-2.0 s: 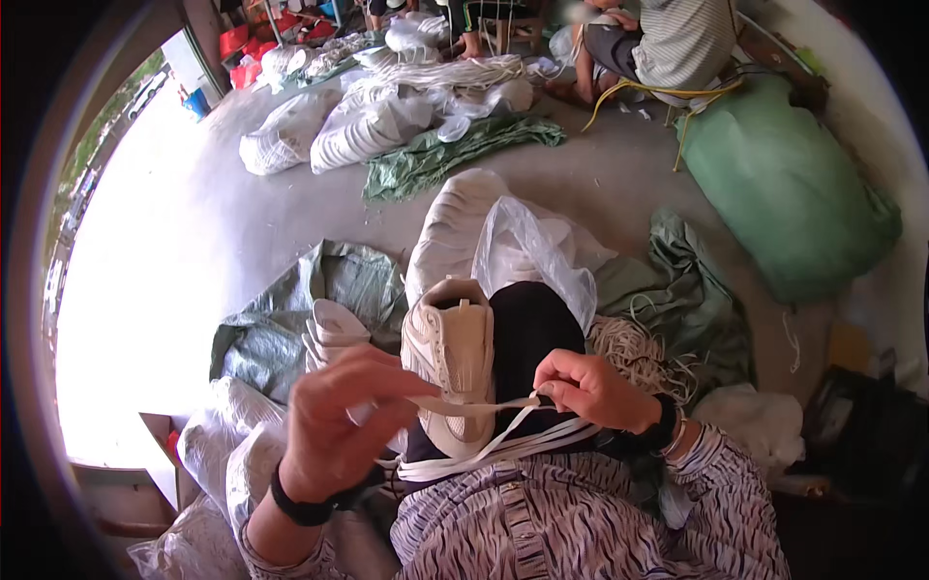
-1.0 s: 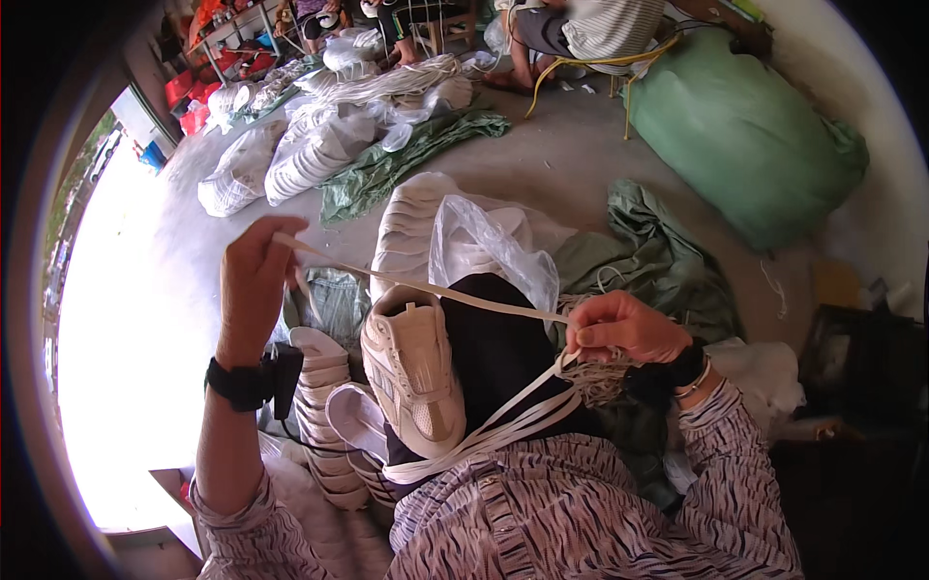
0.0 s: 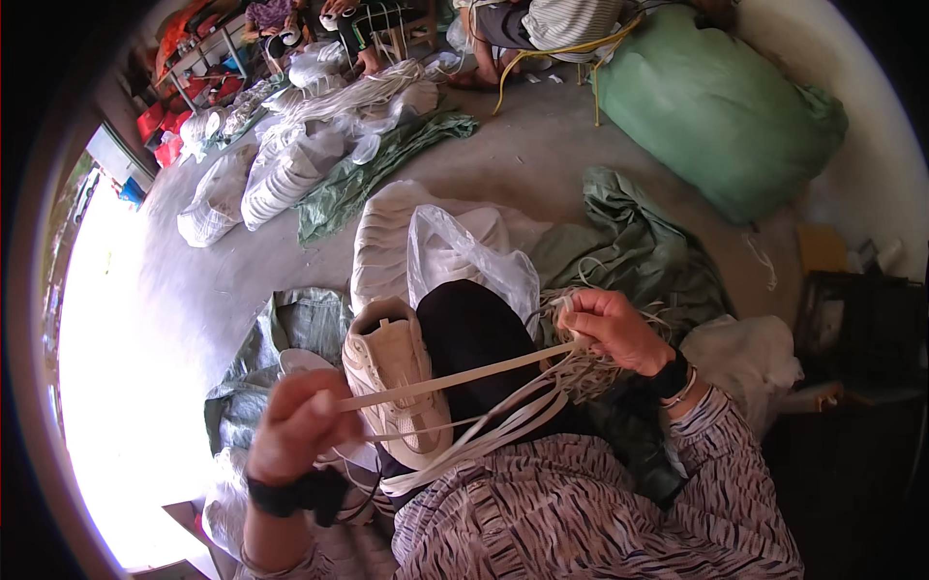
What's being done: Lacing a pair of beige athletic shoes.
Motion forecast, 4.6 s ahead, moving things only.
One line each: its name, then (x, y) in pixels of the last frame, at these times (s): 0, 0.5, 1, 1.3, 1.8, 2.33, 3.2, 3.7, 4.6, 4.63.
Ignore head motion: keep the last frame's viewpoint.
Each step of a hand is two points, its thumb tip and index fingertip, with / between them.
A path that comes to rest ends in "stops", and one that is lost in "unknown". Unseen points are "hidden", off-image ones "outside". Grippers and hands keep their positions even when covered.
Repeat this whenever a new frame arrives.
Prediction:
flat beige shoelace: (457, 378) (399, 409) (459, 387) (501, 335) (459, 328) (416, 320) (401, 321) (397, 338) (435, 387) (435, 387)
left hand: (325, 398)/(351, 405) (238, 467)/(244, 470) (436, 407)/(441, 402) (410, 409)/(418, 416) (455, 418)/(458, 416) (381, 364)/(363, 320) (396, 372)/(367, 325) (397, 386)/(351, 322) (405, 403)/(349, 337) (405, 403)/(349, 337)
right hand: (567, 316)/(566, 325) (587, 313)/(590, 306) (479, 375)/(482, 379) (591, 262)/(598, 272) (439, 413)/(420, 396) (428, 322)/(423, 327) (406, 323)/(408, 322) (410, 339)/(409, 341) (441, 392)/(435, 386) (441, 391)/(434, 386)

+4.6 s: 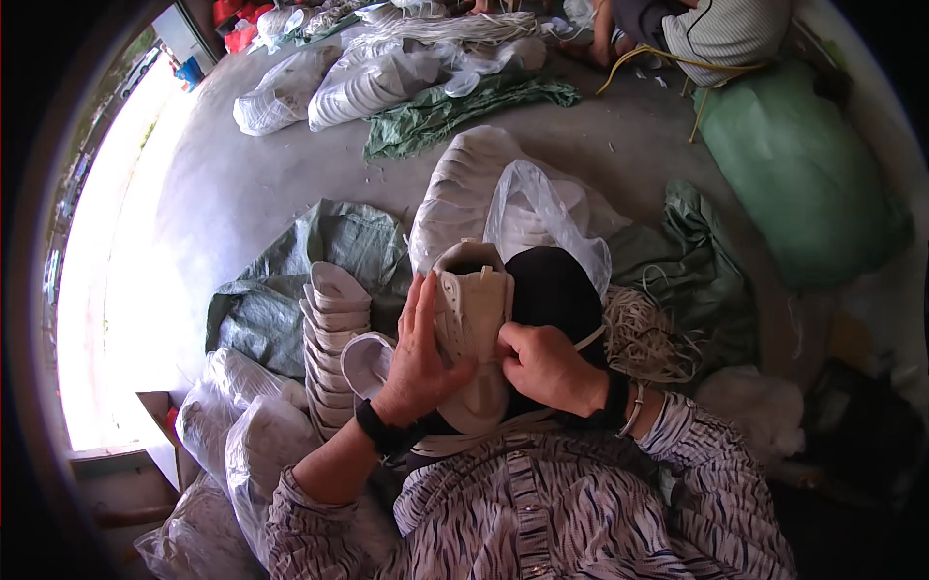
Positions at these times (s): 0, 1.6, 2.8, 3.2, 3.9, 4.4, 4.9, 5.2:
beige athletic shoe: (472, 333) (482, 314) (455, 328) (455, 328) (451, 299) (464, 295) (489, 276) (480, 282)
flat beige shoelace: (502, 352) (514, 357) (489, 364) (474, 356) (493, 364) (505, 370) hidden hidden
left hand: (465, 360)/(429, 274) (455, 365)/(459, 353) (118, 401)/(102, 392) (216, 335)/(217, 323) (485, 347)/(467, 341) (510, 347)/(504, 341) (523, 338)/(512, 331) (521, 335)/(514, 328)
right hand: (507, 358)/(502, 350) (527, 359)/(528, 348) (829, 356)/(828, 344) (668, 293)/(665, 272) (500, 361)/(504, 357) (517, 342)/(514, 340) (543, 341)/(544, 331) (526, 368)/(521, 352)

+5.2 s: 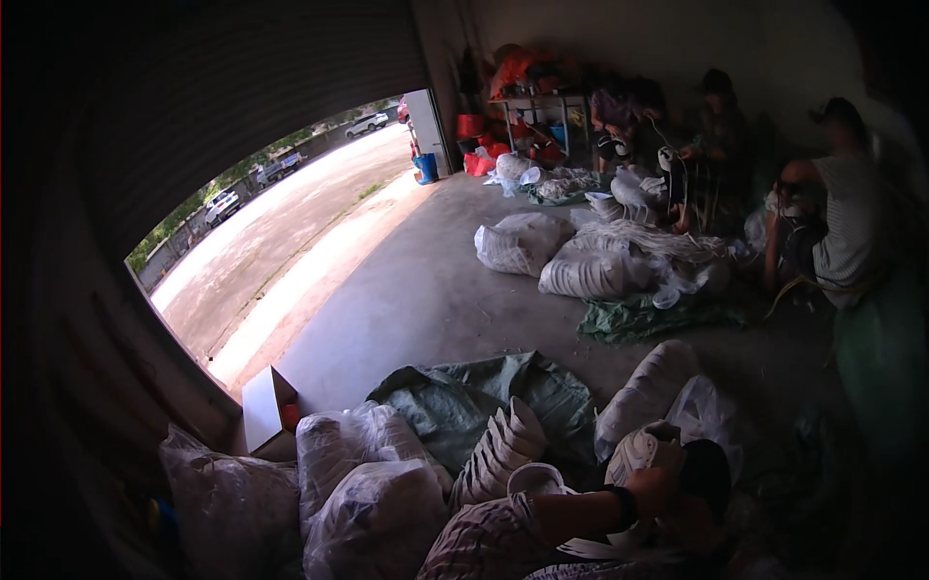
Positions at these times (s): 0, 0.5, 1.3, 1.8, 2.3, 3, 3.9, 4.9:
beige athletic shoe: (642, 458) (640, 458) (637, 462) (628, 451) (626, 448) (630, 455) (634, 460) (626, 474)
flat beige shoelace: hidden hidden hidden hidden hidden hidden (672, 539) (691, 466)
left hand: (667, 496)/(663, 492) (663, 499)/(658, 493) (658, 501)/(652, 496) (659, 495)/(660, 480) (636, 499)/(634, 488) (647, 489)/(648, 482) (638, 499)/(639, 490) (648, 487)/(656, 467)
right hand: (655, 527)/(656, 514) (651, 518)/(656, 509) (660, 500)/(667, 482) (652, 509)/(655, 500) (651, 502)/(648, 495) (655, 505)/(659, 504) (659, 510)/(657, 505) (721, 436)/(716, 440)

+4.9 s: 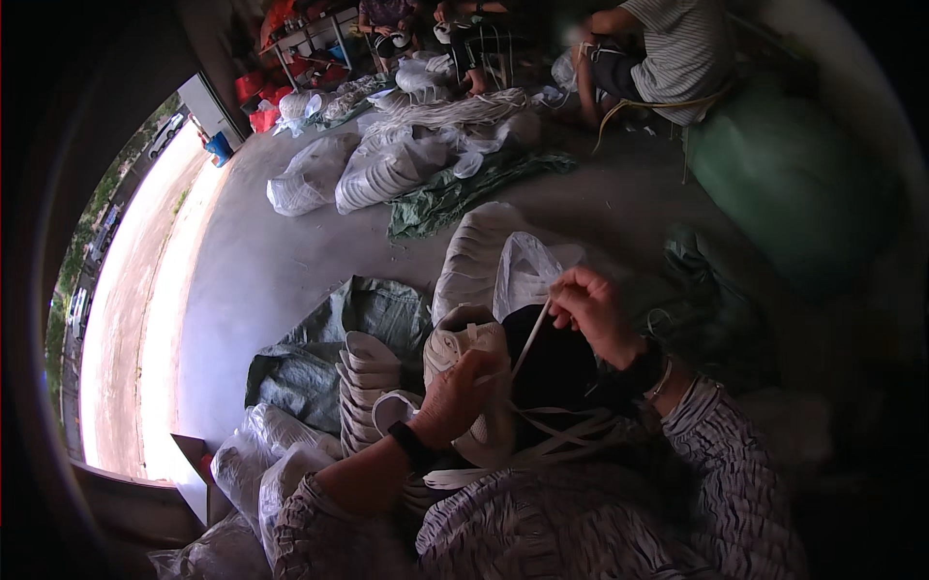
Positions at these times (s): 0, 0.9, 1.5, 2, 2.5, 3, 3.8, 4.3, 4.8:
beige athletic shoe: (476, 370) (469, 367) (477, 383) (474, 387) (470, 376) (471, 373) (478, 364) (477, 372) (475, 392)
flat beige shoelace: (525, 348) (512, 371) (517, 366) (497, 406) (478, 405) (484, 393) (492, 360) (498, 338) (501, 364)
left hand: (488, 386)/(488, 360) (492, 394)/(490, 378) (438, 389)/(438, 379) (466, 420)/(465, 429) (469, 412)/(466, 421) (481, 411)/(476, 409) (489, 400)/(488, 387) (484, 394)/(489, 366) (470, 339)/(485, 338)
right hand: (546, 303)/(543, 309) (505, 315)/(509, 314) (688, 204)/(684, 209) (504, 384)/(499, 387) (489, 388)/(483, 398) (492, 393)/(486, 400) (510, 400)/(509, 389) (509, 292)/(514, 294) (497, 280)/(483, 296)

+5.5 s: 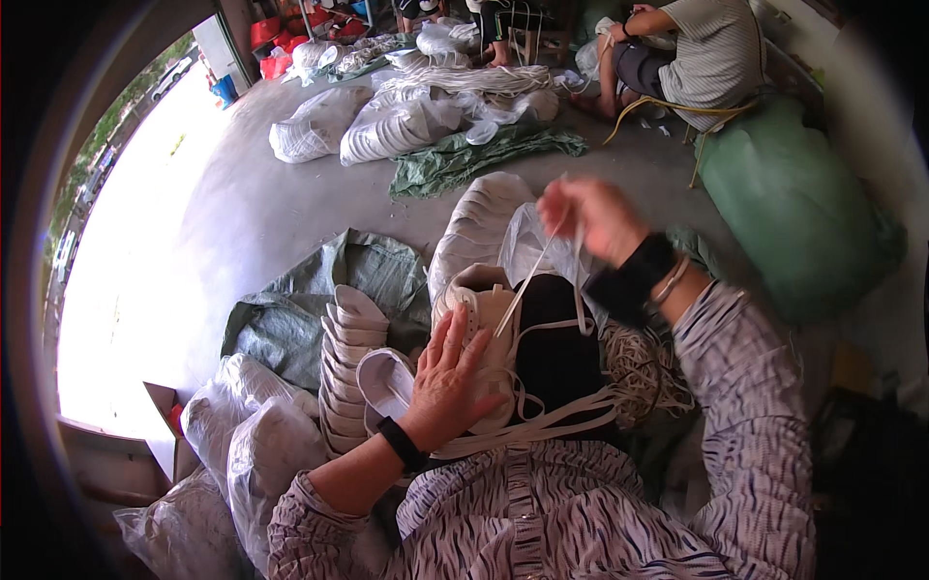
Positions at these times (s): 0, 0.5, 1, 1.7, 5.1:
beige athletic shoe: (483, 348) (493, 360) (482, 379) (476, 343) (479, 343)
flat beige shoelace: (511, 307) (615, 301) (577, 320) (498, 352) (516, 332)
left hand: (494, 399)/(486, 331) (509, 348)/(509, 318) (545, 320)/(547, 337) (461, 385)/(458, 372) (463, 341)/(470, 351)
right hand: (567, 169)/(553, 180) (676, 150)/(653, 143) (736, 146)/(723, 124) (505, 371)/(513, 387) (592, 300)/(609, 287)

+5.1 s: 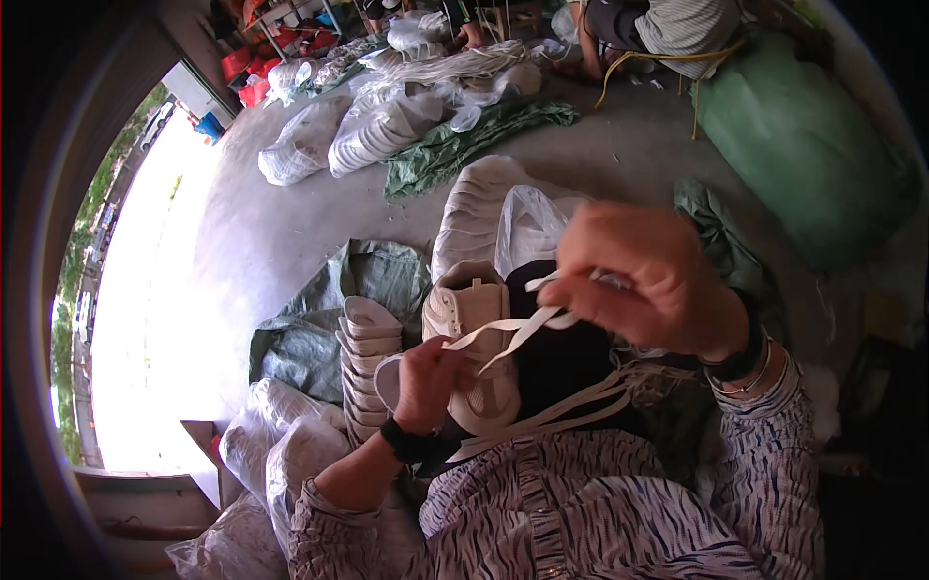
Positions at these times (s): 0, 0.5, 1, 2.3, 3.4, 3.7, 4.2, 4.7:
flat beige shoelace: (501, 336) (481, 357) (488, 359) (489, 366) (499, 359) (501, 351) (475, 368) (506, 355)
left hand: (461, 344)/(470, 353) (222, 367)/(224, 374) (226, 379)/(240, 383) (450, 381)/(450, 392) (467, 360)/(458, 363) (479, 344)/(491, 324) (501, 338)/(498, 318) (503, 301)/(497, 295)
right hand: (557, 305)/(576, 287) (717, 298)/(718, 312) (588, 281)/(576, 280) (525, 354)/(534, 352) (523, 352)/(519, 347) (525, 353)/(507, 341) (524, 349)/(507, 335) (530, 351)/(519, 340)

